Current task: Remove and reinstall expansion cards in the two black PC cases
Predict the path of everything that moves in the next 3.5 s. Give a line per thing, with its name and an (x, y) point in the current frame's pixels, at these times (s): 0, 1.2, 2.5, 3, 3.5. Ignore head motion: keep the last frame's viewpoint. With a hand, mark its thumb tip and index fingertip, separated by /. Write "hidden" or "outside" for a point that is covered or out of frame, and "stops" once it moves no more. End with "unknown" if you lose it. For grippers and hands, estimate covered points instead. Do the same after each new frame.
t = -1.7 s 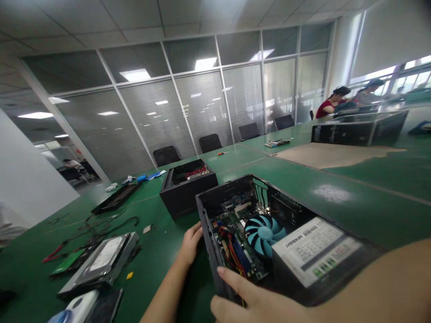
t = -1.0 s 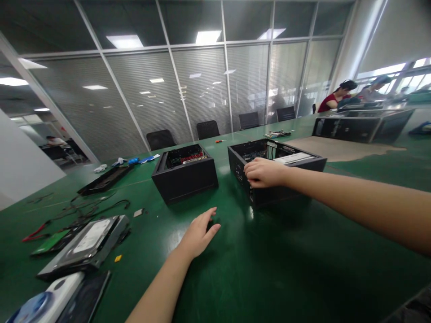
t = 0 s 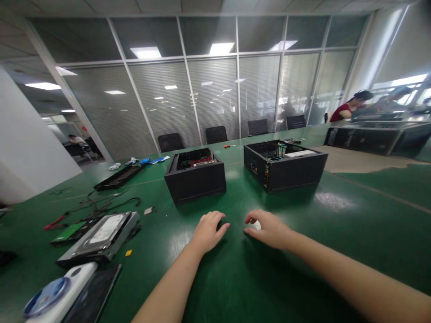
black PC case with black fan: (195, 174) (198, 173) (197, 181) (198, 181) (200, 183)
left hand: (228, 225)/(227, 219) (200, 163)/(190, 172) (203, 176)/(189, 180) (204, 178)/(189, 181) (206, 179)/(191, 182)
right hand: (248, 227)/(248, 222) (248, 218)/(246, 219) unknown

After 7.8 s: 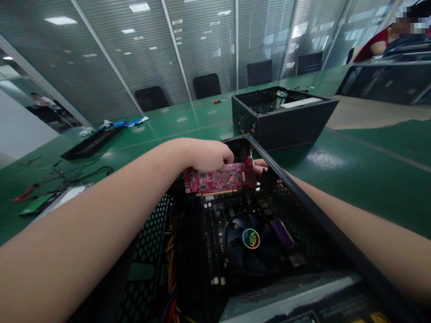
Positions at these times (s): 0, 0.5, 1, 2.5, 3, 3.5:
red expansion card: (219, 179) (218, 177) (220, 174) (231, 172) stops
left hand: (227, 171)/(225, 173) (229, 170)/(225, 171) (220, 169)/(224, 167) (228, 167)/(231, 164) (230, 164)/(231, 162) (226, 171)/(226, 169)

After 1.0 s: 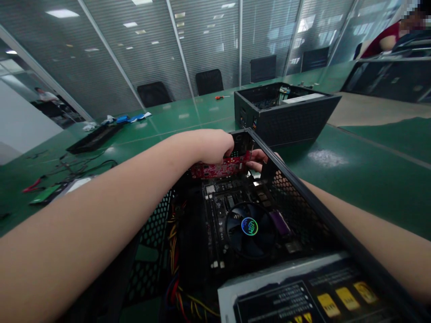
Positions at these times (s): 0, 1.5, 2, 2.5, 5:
black PC case with black fan: hidden hidden (242, 231) (243, 230) (181, 176)
red expansion card: (221, 168) (232, 166) (232, 164) (232, 165) (172, 140)
left hand: (221, 162)/(224, 160) (229, 161)/(231, 158) (230, 157)/(232, 155) (226, 164)/(227, 163) (131, 217)/(125, 190)

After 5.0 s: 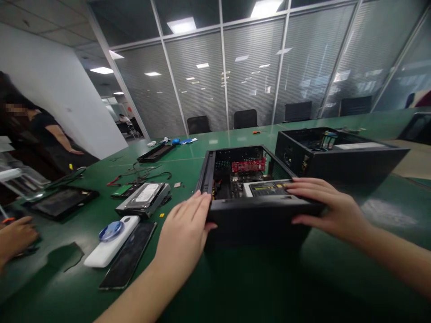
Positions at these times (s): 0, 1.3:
black PC case with black fan: (256, 196) (229, 160)
left hand: (209, 220)/(211, 198) (220, 167)/(208, 159)
right hand: (294, 220)/(288, 191) (315, 161)/(322, 153)

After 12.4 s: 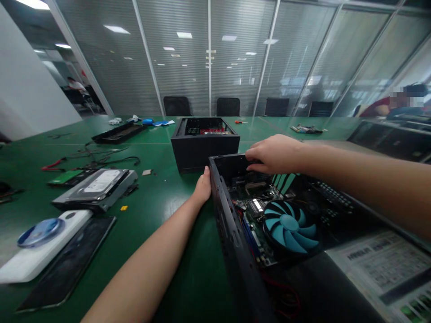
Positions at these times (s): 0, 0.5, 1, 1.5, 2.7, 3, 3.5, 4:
black PC case with light blue fan: hidden (314, 240) (313, 223) (321, 193) (290, 147) (288, 146) (283, 145) (283, 145)
black PC case with black fan: (205, 143) (205, 143) (205, 143) (205, 143) (205, 143) (205, 143) (203, 146) (202, 151)

